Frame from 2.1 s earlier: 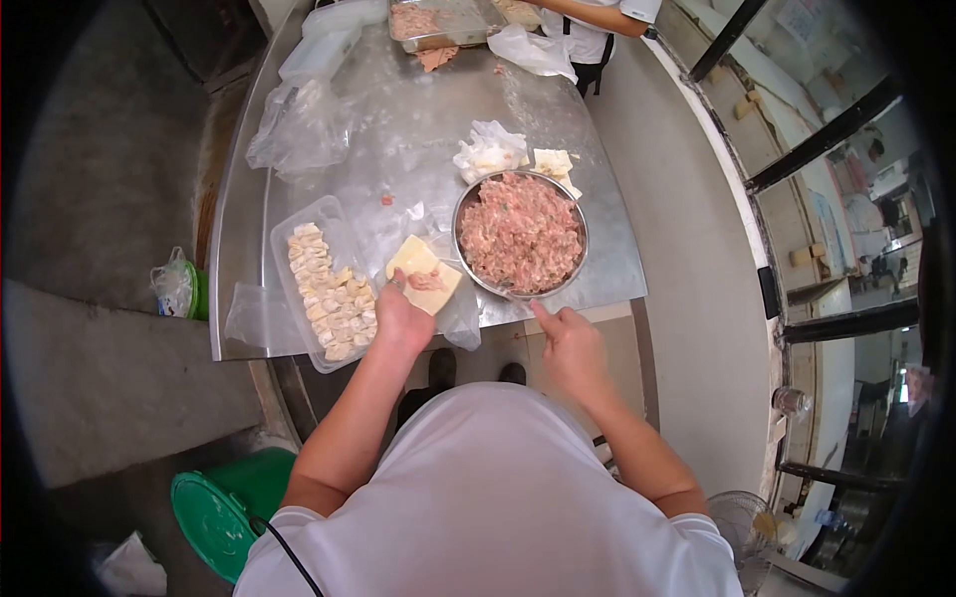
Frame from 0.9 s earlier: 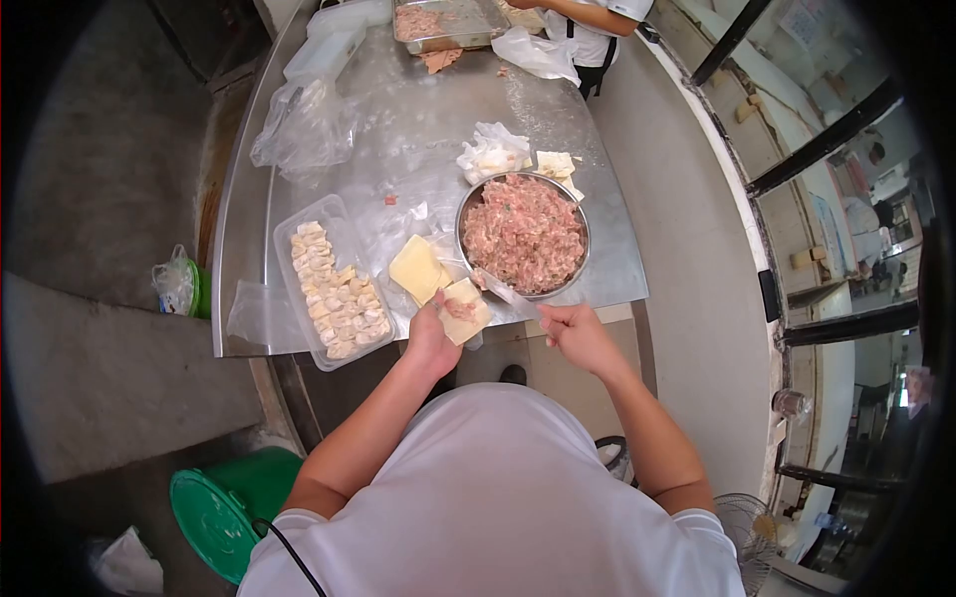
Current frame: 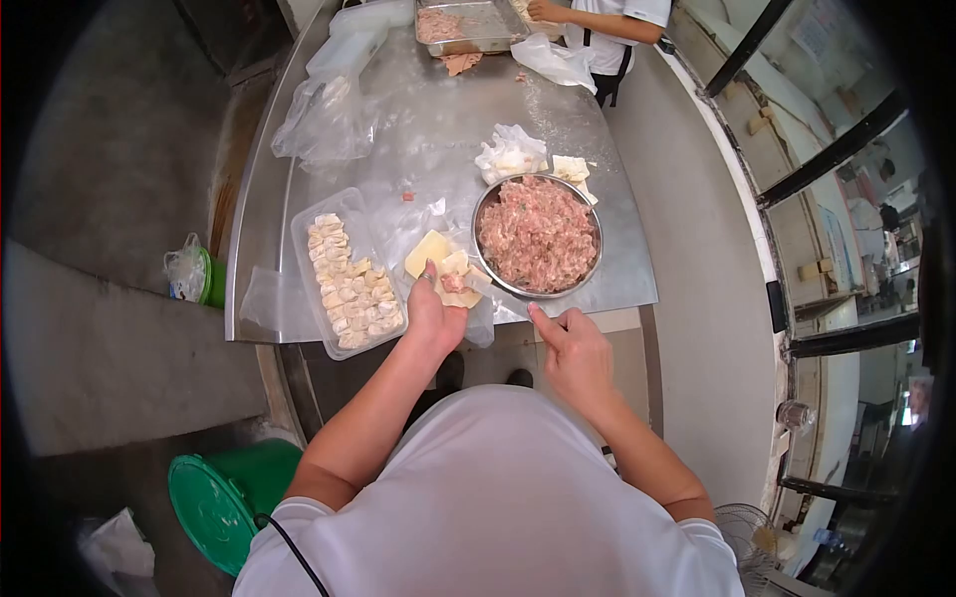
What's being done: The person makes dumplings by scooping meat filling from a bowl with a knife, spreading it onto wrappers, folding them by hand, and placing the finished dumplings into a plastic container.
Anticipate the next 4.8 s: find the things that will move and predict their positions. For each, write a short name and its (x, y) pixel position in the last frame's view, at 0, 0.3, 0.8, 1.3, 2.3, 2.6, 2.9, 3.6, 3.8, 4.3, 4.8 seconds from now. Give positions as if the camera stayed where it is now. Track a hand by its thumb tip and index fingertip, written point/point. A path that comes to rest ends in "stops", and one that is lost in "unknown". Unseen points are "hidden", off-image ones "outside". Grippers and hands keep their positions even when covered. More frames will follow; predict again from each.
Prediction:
metal table knife: (518, 306) (507, 308) (516, 301) (498, 297) (415, 292) (415, 281) (410, 288) (435, 272) (434, 269) (398, 293) (395, 289)
yellow dumpling wrapper: (457, 281) (468, 276) (467, 275) (458, 277) (417, 328) (336, 293) (314, 250) (368, 258) (371, 261) hidden hidden
left hand: (428, 261)/(450, 253) (433, 258)/(457, 249) (433, 248)/(461, 246) (451, 284)/(458, 280) (447, 337)/(435, 332) (358, 282)/(361, 299) (334, 239)/(336, 253) (371, 265)/(364, 257) (370, 261)/(367, 256) (360, 263)/(358, 264) (362, 268)/(360, 269)
right hand: (553, 342)/(533, 312) (537, 346)/(523, 321) (562, 342)/(539, 310) (521, 332)/(510, 306) (439, 323)/(439, 321) (423, 316)/(422, 314) (421, 322)/(421, 322) (446, 304)/(442, 304) (445, 300)/(442, 304) (402, 313)/(413, 317) (401, 314)/(413, 326)

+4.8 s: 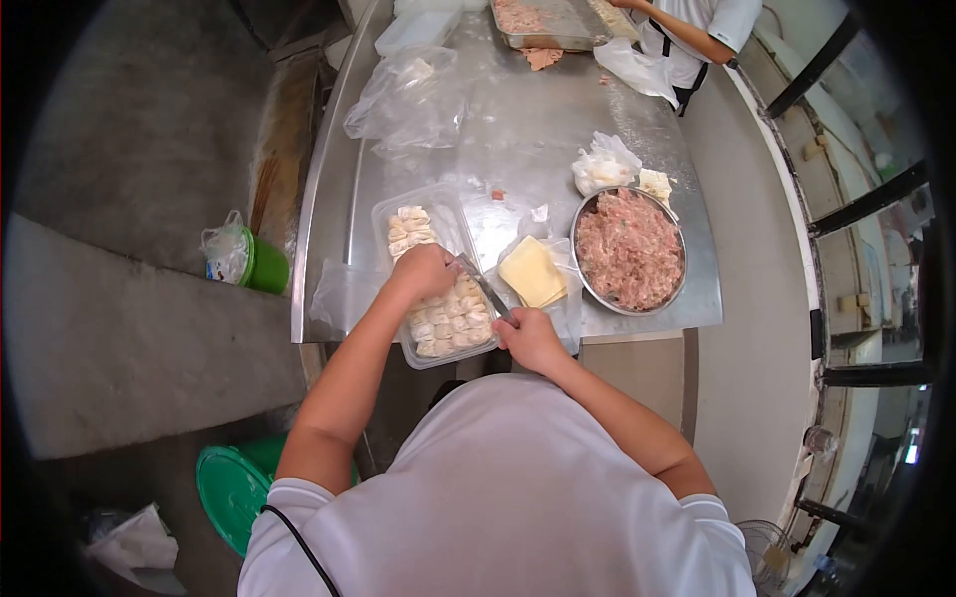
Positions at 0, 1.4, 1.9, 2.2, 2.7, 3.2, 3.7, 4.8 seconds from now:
metal table knife: (491, 297) (606, 313) (687, 314) (686, 303) (669, 310) (652, 317) (648, 308) (639, 312)
yellow dumpling wrapper: (532, 272) (549, 275) (541, 267) (522, 266) (555, 323) (556, 324) (577, 307) (610, 283)
left hand: (454, 271)/(449, 271) (549, 277)/(544, 266) (554, 267)/(546, 260) (510, 254)/(524, 246) (541, 303)/(559, 293) (543, 302)/(560, 295) (564, 283)/(584, 281) (587, 256)/(615, 263)
right hand: (497, 324)/(507, 336) (597, 344)/(591, 351) (707, 344)/(700, 327) (689, 325)/(678, 307) (672, 317)/(662, 310) (670, 337)/(666, 333) (658, 330)/(649, 316) (661, 350)/(654, 328)

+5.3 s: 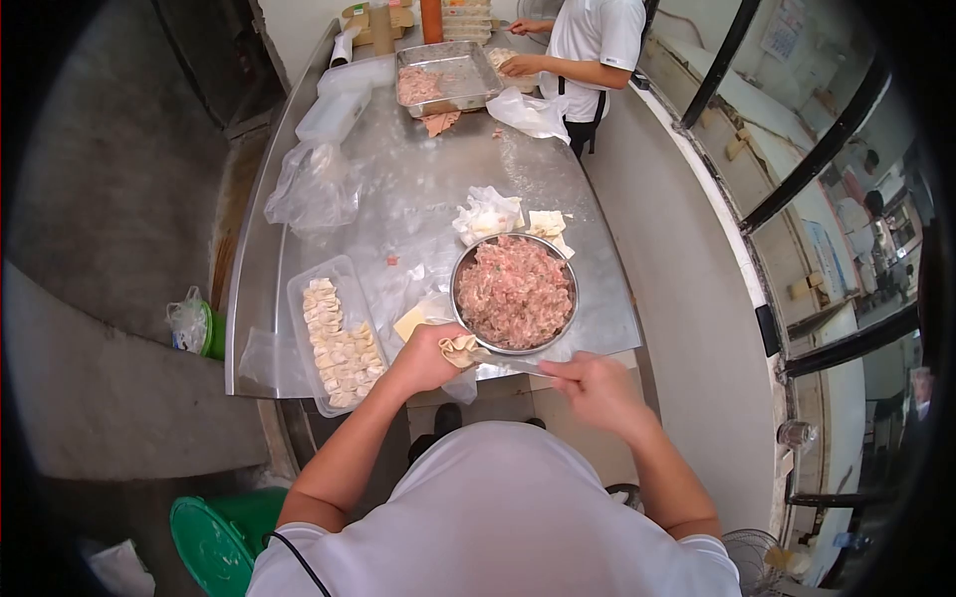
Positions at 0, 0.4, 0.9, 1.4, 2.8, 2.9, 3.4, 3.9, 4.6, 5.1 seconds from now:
metal table knife: (521, 366) (502, 338) (476, 335) (449, 346) (485, 346) (490, 346) (506, 350) (520, 342) (539, 330) (564, 347)
yellow dumpling wrapper: (462, 349) (481, 371) (392, 352) (324, 307) hidden hidden hidden hidden hidden hidden
yellow dumpling wrapper: (412, 321) (412, 321) (412, 321) (412, 321) (412, 321) (412, 321) (437, 334) (436, 335) (378, 314) (444, 366)
left hand: (478, 362)/(470, 344) (508, 388)/(493, 375) (416, 345)/(417, 359) (339, 313)/(330, 310) (366, 305)/(359, 313) (417, 329)/(407, 325) (440, 335)/(428, 324) (439, 332)/(434, 324) (354, 308)/(370, 304) (427, 346)/(444, 344)
right hand: (558, 383)/(546, 366) (501, 377)/(501, 375) (480, 368)/(477, 370) (459, 376)/(458, 379) (491, 381)/(489, 383) (497, 379)/(495, 380) (518, 383)/(513, 383) unknown

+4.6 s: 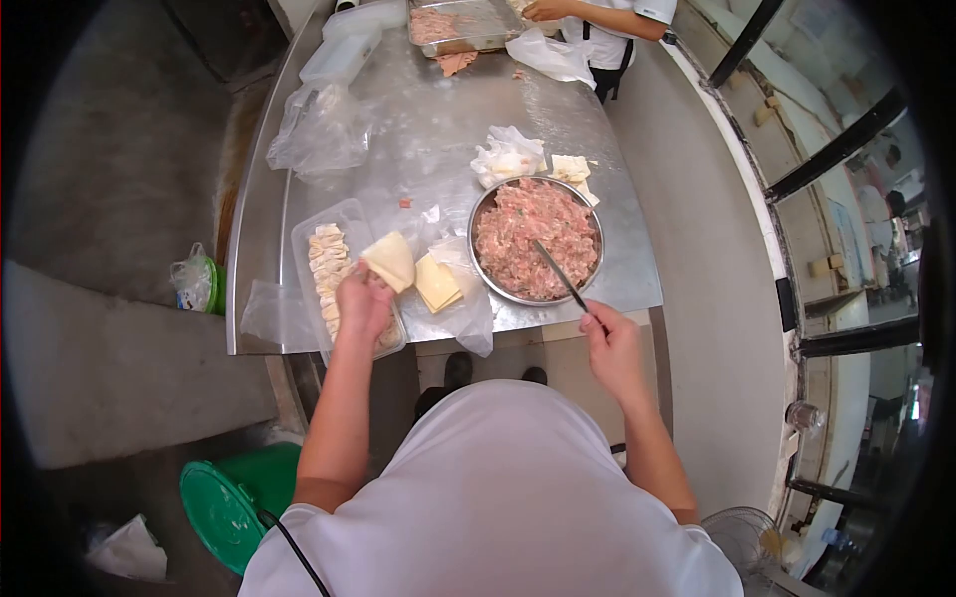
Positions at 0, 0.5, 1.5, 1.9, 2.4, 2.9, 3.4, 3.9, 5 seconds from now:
metal table knife: (566, 282) (590, 302) (545, 292) (541, 302) (511, 295) (481, 302) (523, 311) (426, 292) (455, 304)
yellow dumpling wrapper: (390, 261) (462, 317) (476, 299) (479, 269) (469, 268) (450, 285) (439, 314) (406, 338) (363, 262)
left hand: (363, 254)/(380, 250) (442, 295)/(460, 293) (455, 279)/(478, 274) (449, 256)/(474, 247) (434, 249)/(466, 243) (453, 305)/(458, 284) (470, 332)/(458, 310) (432, 339)/(425, 346) (366, 270)/(361, 258)
right hand: (585, 320)/(580, 309) (623, 324)/(609, 309) (567, 315)/(553, 296) (578, 342)/(558, 310) (558, 335)/(533, 302) (523, 332)/(503, 313) (534, 337)/(528, 313) (441, 331)/(440, 330) (455, 346)/(454, 347)

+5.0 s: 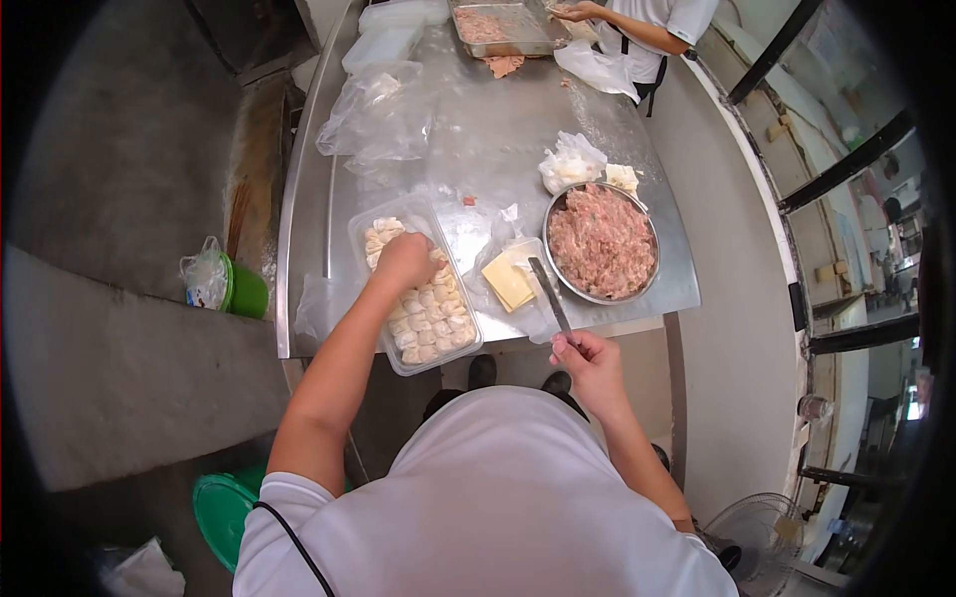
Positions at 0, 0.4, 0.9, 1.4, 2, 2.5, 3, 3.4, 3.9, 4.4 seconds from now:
metal table knife: (554, 301) (561, 298) (597, 297) (607, 302) (619, 304) (657, 290) (638, 298) (625, 301) (621, 299) (613, 293)
yellow dumpling wrapper: (509, 279) (509, 279) (509, 279) (530, 280) (516, 271) (505, 268) (523, 283) (520, 280) (560, 272) (573, 273)
left hand: (440, 267)/(430, 255) (436, 262)/(430, 260) (434, 249)/(425, 254) (532, 290)/(518, 278) (507, 268)/(504, 269) (491, 258)/(495, 249) (505, 273)/(515, 262) (507, 269)/(519, 258) (533, 254)/(551, 247) (544, 251)/(563, 248)
right hand: (556, 342)/(551, 344) (567, 336)/(562, 340) (601, 333)/(595, 337) (617, 335)/(612, 341) (630, 338)/(624, 343) (685, 312)/(675, 297) (665, 318)/(651, 305) (643, 313)/(631, 306) (648, 330)/(634, 303) (642, 323)/(629, 301)

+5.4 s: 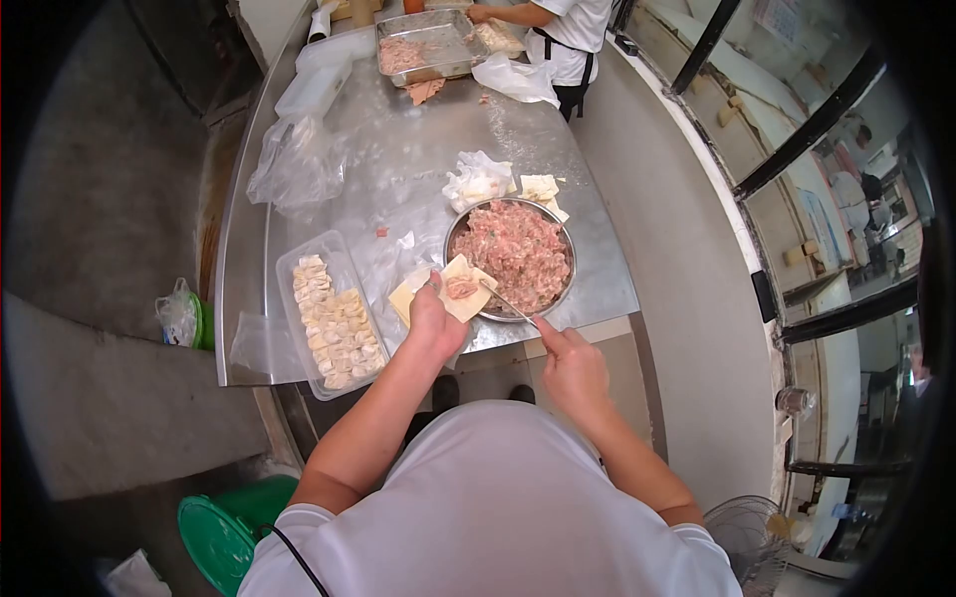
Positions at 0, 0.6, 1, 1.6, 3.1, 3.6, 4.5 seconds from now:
metal table knife: (515, 309) (521, 311) (529, 301) (535, 303) (561, 330) (566, 331) (499, 325)
yellow dumpling wrapper: (465, 288) (469, 289) (475, 293) (474, 295) (482, 292) (483, 299) (468, 296)
left hand: (433, 273)/(461, 265) (442, 277)/(469, 266) (447, 281)/(475, 272) (446, 279)/(474, 272) (459, 272)/(482, 267) (460, 276)/(484, 273) (433, 263)/(471, 266)
right hand: (549, 349)/(535, 323) (549, 346)/(538, 318) (557, 343)/(545, 314) (557, 336)/(551, 311) (578, 361)/(573, 345) (592, 371)/(581, 344) (523, 356)/(512, 331)

